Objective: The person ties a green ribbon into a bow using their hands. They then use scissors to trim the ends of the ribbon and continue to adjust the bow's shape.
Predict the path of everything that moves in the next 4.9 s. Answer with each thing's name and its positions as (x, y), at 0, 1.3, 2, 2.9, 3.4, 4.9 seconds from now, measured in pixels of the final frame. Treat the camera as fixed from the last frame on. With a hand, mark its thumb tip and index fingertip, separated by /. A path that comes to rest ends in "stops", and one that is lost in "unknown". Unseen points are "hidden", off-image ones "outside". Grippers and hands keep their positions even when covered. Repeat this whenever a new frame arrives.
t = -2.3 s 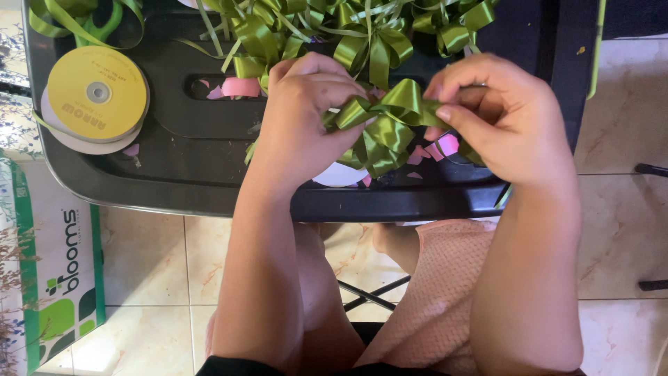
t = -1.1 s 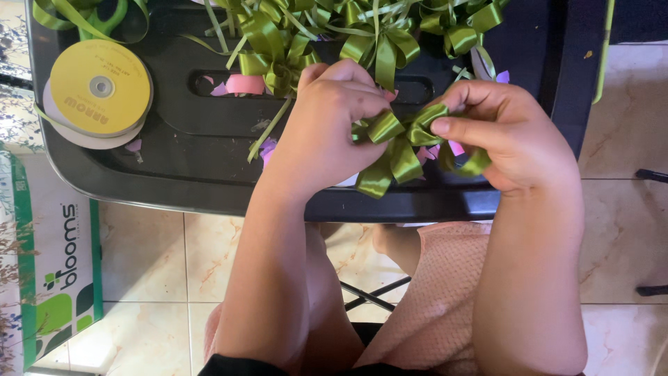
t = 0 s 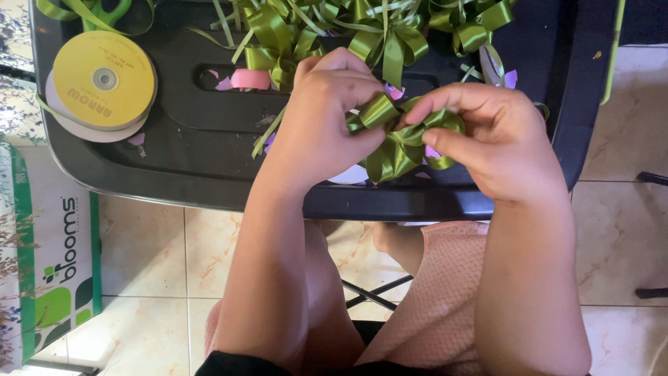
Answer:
green satin ribbon bow: (402, 134) (390, 59) (420, 88) (425, 120) (424, 94) (370, 53)
left hand: (384, 131)/(380, 122) (363, 74)/(349, 77) (410, 83)/(386, 93) (418, 133)/(402, 130) (419, 109)/(401, 113) (361, 59)/(349, 32)
right hand: (423, 135)/(412, 119) (517, 65)/(492, 45) (470, 83)/(409, 81) (454, 93)/(437, 123) (475, 112)/(451, 93) (402, 133)/(365, 93)

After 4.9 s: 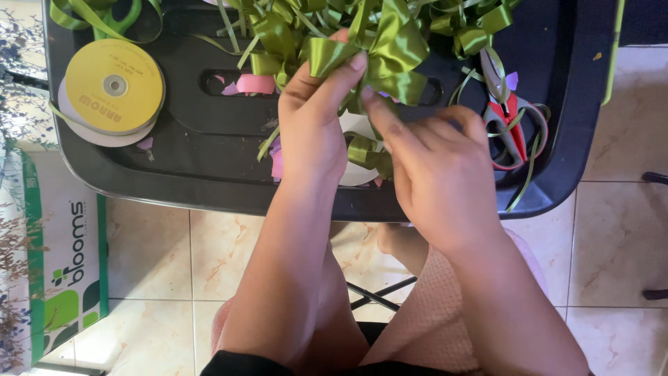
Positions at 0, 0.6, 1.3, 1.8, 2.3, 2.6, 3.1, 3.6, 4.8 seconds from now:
green satin ribbon bow: (371, 57) (453, 86) (453, 88) (437, 80) (357, 48) (389, 57) (413, 68) (412, 74) (435, 69)
left hand: (362, 64)/(349, 38) (444, 96)/(436, 94) (441, 101)/(440, 93) (425, 88)/(414, 77) (342, 48)/(333, 51) (382, 61)/(373, 64) (408, 82)/(394, 92) (408, 88)/(401, 87) (427, 83)/(412, 76)
right hand: (402, 135)/(366, 97) (440, 101)/(523, 17) (446, 103)/(539, 13) (445, 98)/(545, 17) (432, 131)/(435, 124) (439, 100)/(434, 103) (443, 90)/(414, 117) (439, 95)/(408, 111) (444, 97)/(443, 102)

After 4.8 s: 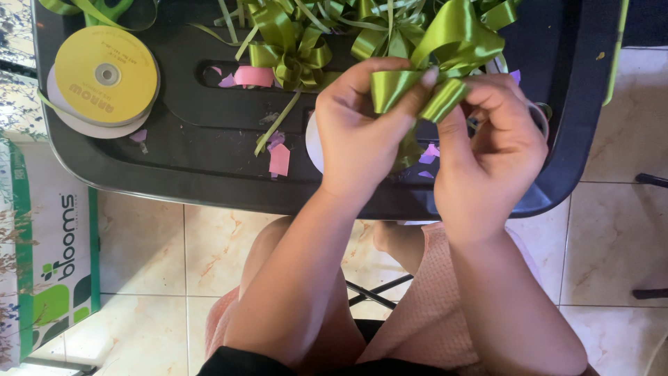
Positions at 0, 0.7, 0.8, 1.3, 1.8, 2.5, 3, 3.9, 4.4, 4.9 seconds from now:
green satin ribbon bow: (438, 65) (459, 79) (458, 73) (361, 30) (419, 56) (438, 75) (437, 82) (431, 77) (413, 60) (431, 81)
left hand: (430, 79)/(414, 71) (452, 94)/(443, 77) (450, 82)/(440, 76) (356, 31)/(356, 43) (408, 77)/(395, 92) (428, 88)/(422, 84) (432, 98)/(419, 96) (425, 87)/(408, 97) (404, 69)/(401, 73) (410, 98)/(409, 93)
right hand: (446, 93)/(445, 98) (454, 109)/(465, 75) (449, 106)/(453, 77) (427, 125)/(424, 114) (441, 99)/(451, 86) (432, 99)/(447, 88) (434, 102)/(449, 101) (439, 100)/(448, 76) (447, 92)/(454, 95) (435, 100)/(454, 84)

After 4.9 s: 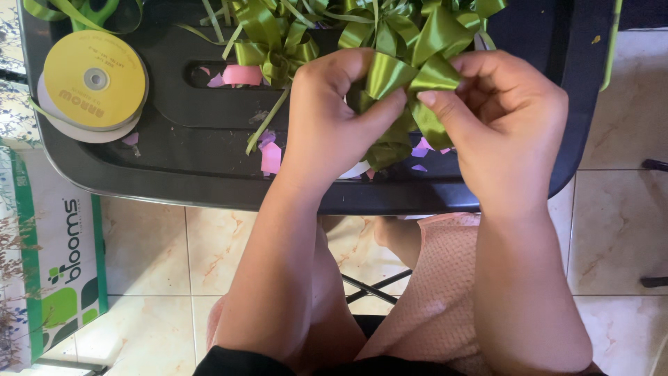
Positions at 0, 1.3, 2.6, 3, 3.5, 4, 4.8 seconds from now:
green satin ribbon bow: (417, 73) (404, 56) (401, 156) (404, 152) (402, 144) (412, 109) (422, 81)
left hand: (396, 92)/(395, 86) (406, 77)/(402, 76) (394, 159)/(399, 155) (393, 151)/(393, 151) (388, 139)/(380, 144) (341, 47)/(394, 54) (421, 87)/(413, 105)
right hand: (424, 93)/(442, 75) (397, 109)/(443, 76) (401, 172)/(384, 142) (403, 150)/(394, 127) (410, 138)/(415, 134) (434, 107)/(438, 105) (441, 86)/(455, 75)

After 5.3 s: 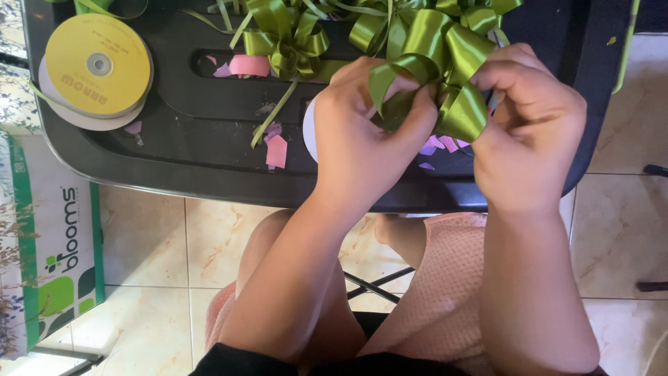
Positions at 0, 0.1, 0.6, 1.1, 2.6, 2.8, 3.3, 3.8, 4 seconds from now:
green satin ribbon bow: (436, 75) (438, 75) (444, 88) (453, 110) (420, 73) (424, 79) (394, 60) (383, 50) (385, 52)
thin green ribbon strip: (554, 123) (554, 123) (554, 123) (554, 123) (554, 123) (554, 123) (554, 123) (487, 94) (474, 101)
left hand: (425, 91)/(415, 108) (427, 90)/(419, 109) (444, 97)/(414, 125) (445, 122)/(433, 124) (412, 87)/(389, 114) (424, 96)/(426, 108) (395, 85)/(397, 69) (388, 70)/(377, 46) (387, 70)/(380, 46)
right hand: (459, 91)/(471, 91) (455, 84)/(469, 92) (458, 88)/(478, 88) (454, 125)/(489, 119) (496, 81)/(459, 71) (502, 83)/(477, 75) (490, 81)/(493, 77) (473, 110)/(469, 101) (465, 113)/(461, 104)

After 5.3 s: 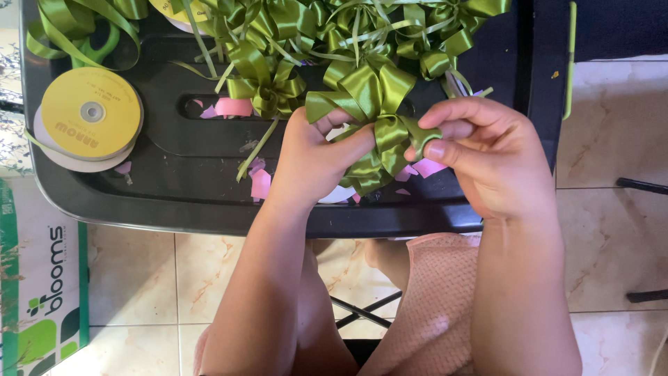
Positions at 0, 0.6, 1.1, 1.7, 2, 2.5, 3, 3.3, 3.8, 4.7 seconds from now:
green satin ribbon bow: (374, 110) (369, 106) (375, 102) (375, 104) (386, 107) (387, 109) (387, 104) (389, 104) (396, 101) (400, 98)
thin green ribbon strip: (478, 94) (478, 94) (493, 90) (411, 88) (432, 93) (421, 99) (411, 106) (415, 101) (425, 93) (382, 131)
left hand: (376, 129)/(382, 117) (376, 123)/(379, 113) (377, 124)/(373, 118) (382, 124)/(384, 114) (392, 126)/(387, 123) (391, 127)/(387, 122) (395, 122)/(378, 137) (395, 124)/(368, 142) (393, 122)/(381, 139) (404, 142)/(389, 141)
right hand: (425, 146)/(425, 122) (407, 138)/(417, 133) (470, 102)/(480, 103) (385, 140)/(401, 126) (410, 130)/(415, 122) (410, 135)/(412, 142) (409, 119)/(420, 106) (411, 117)/(410, 120) (413, 113)/(414, 111) (404, 130)/(400, 127)

